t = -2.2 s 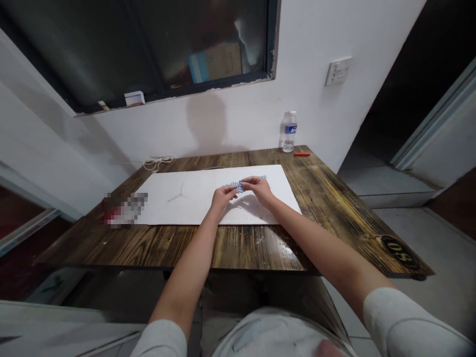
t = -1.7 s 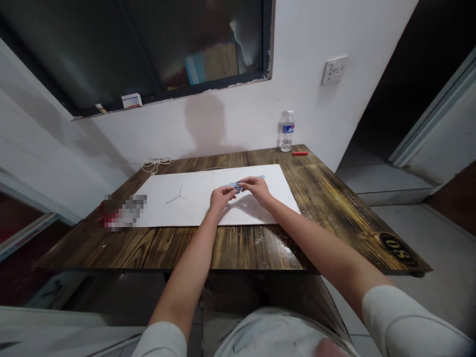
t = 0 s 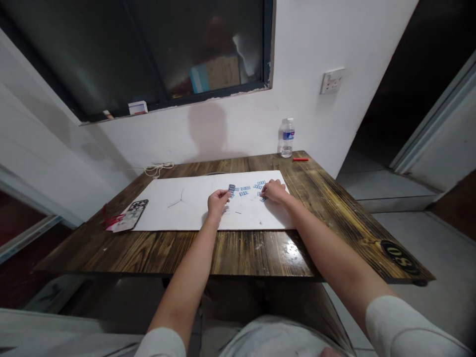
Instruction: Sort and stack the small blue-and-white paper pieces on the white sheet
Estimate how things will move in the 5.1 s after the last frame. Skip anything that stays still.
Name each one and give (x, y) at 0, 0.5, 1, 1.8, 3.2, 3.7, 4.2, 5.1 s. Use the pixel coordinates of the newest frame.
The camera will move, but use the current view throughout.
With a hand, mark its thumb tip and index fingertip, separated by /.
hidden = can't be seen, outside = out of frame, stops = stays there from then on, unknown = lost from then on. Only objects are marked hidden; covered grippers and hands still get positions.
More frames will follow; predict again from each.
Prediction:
small blue-and-white paper piece: (263, 193) (263, 193) (261, 193) (238, 189) (238, 189) hidden hidden hidden
right hand: (261, 195)/(262, 194) (261, 195)/(263, 195) (261, 195)/(263, 192) (237, 190)/(240, 192) (236, 192)/(240, 194) (241, 187)/(242, 189) (260, 191)/(265, 191) (259, 190)/(259, 185)

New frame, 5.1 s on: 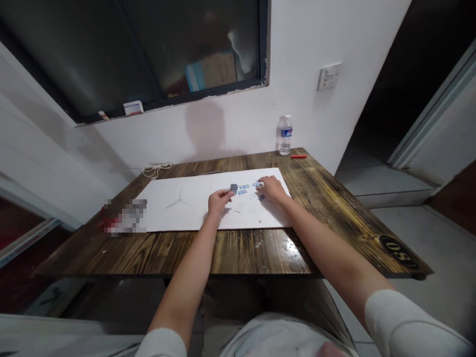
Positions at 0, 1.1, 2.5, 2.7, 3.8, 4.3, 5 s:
small blue-and-white paper piece: (257, 184) (256, 186) (258, 187) (260, 186) (238, 191) stops
right hand: (258, 188)/(258, 183) (258, 190)/(254, 187) (256, 193)/(256, 190) (256, 194)/(257, 190) (236, 190)/(243, 188) (236, 191)/(238, 188) (238, 192)/(240, 190)

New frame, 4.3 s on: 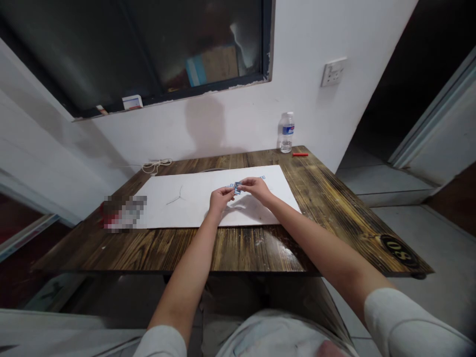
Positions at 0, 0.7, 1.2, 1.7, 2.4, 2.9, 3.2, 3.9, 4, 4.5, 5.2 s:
left hand: (238, 191)/(236, 190) (240, 192)/(238, 191) (236, 187)/(238, 191) (239, 191)/(237, 190) (236, 190)/(232, 190) (235, 189)/(232, 190) (235, 189)/(232, 189) (234, 189)/(231, 188) stops
right hand: (237, 188)/(239, 185) (238, 189)/(240, 187) (239, 186)/(242, 186) (237, 189)/(240, 188) (265, 181)/(262, 175) (263, 182)/(262, 184) (263, 186)/(261, 186) (264, 186)/(259, 184) (264, 186)/(258, 184) (265, 185)/(258, 181) (254, 183)/(254, 184)

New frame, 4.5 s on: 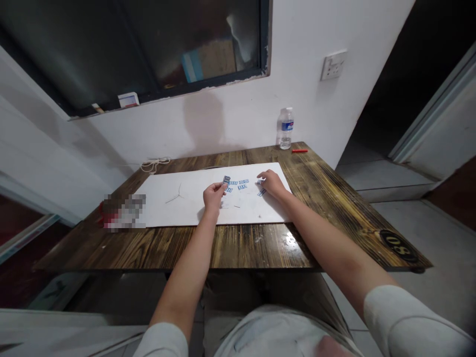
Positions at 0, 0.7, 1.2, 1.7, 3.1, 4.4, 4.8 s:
stack of blue-and-white paper pieces: (226, 180) (228, 181) (232, 184) (233, 184) (226, 181) (234, 184) (235, 185)
small blue-and-white paper piece: (259, 182) (255, 182) (234, 186) (234, 185) hidden hidden hidden
left hand: (228, 184)/(225, 184) (229, 185)/(226, 185) (233, 186)/(230, 187) (235, 186)/(232, 187) (228, 183)/(225, 182) (234, 187)/(232, 187) (235, 188)/(234, 187)
right hand: (264, 182)/(257, 178) (253, 180)/(253, 182) (235, 185)/(237, 186) (234, 183)/(238, 185) (234, 194)/(235, 193) (236, 183)/(239, 184) (235, 181)/(240, 183)

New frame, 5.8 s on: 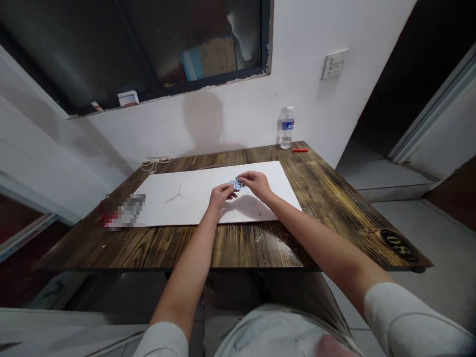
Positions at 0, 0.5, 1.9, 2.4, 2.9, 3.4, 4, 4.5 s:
small blue-and-white paper piece: hidden hidden (250, 197) (250, 197) (247, 194) (239, 191) (237, 184) (236, 184)
right hand: (238, 179)/(238, 179) (237, 179)/(237, 180) (257, 206)/(250, 201) (258, 206)/(252, 202) (250, 202)/(247, 200) (239, 190)/(238, 191) (239, 184)/(240, 180) (236, 180)/(240, 182)

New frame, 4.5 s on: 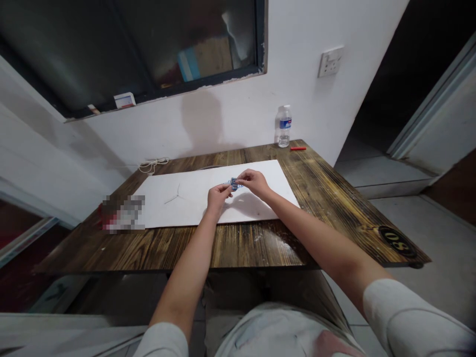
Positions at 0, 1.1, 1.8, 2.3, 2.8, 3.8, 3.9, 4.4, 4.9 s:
stack of blue-and-white paper pieces: (234, 183) (236, 183) (217, 177) (218, 178) (220, 178) stops
left hand: (235, 186)/(234, 186) (239, 189)/(237, 185) (219, 181)/(217, 180) (221, 181)/(219, 180) (222, 182)/(221, 181) (227, 182)/(224, 181) stops
right hand: (234, 180)/(238, 182) (234, 181)/(238, 180) (234, 191)/(230, 184) (234, 203)/(230, 201) (239, 204)/(230, 202) (246, 205)/(237, 207) (245, 205)/(238, 208) (242, 201)/(235, 203) (240, 198)/(236, 200)

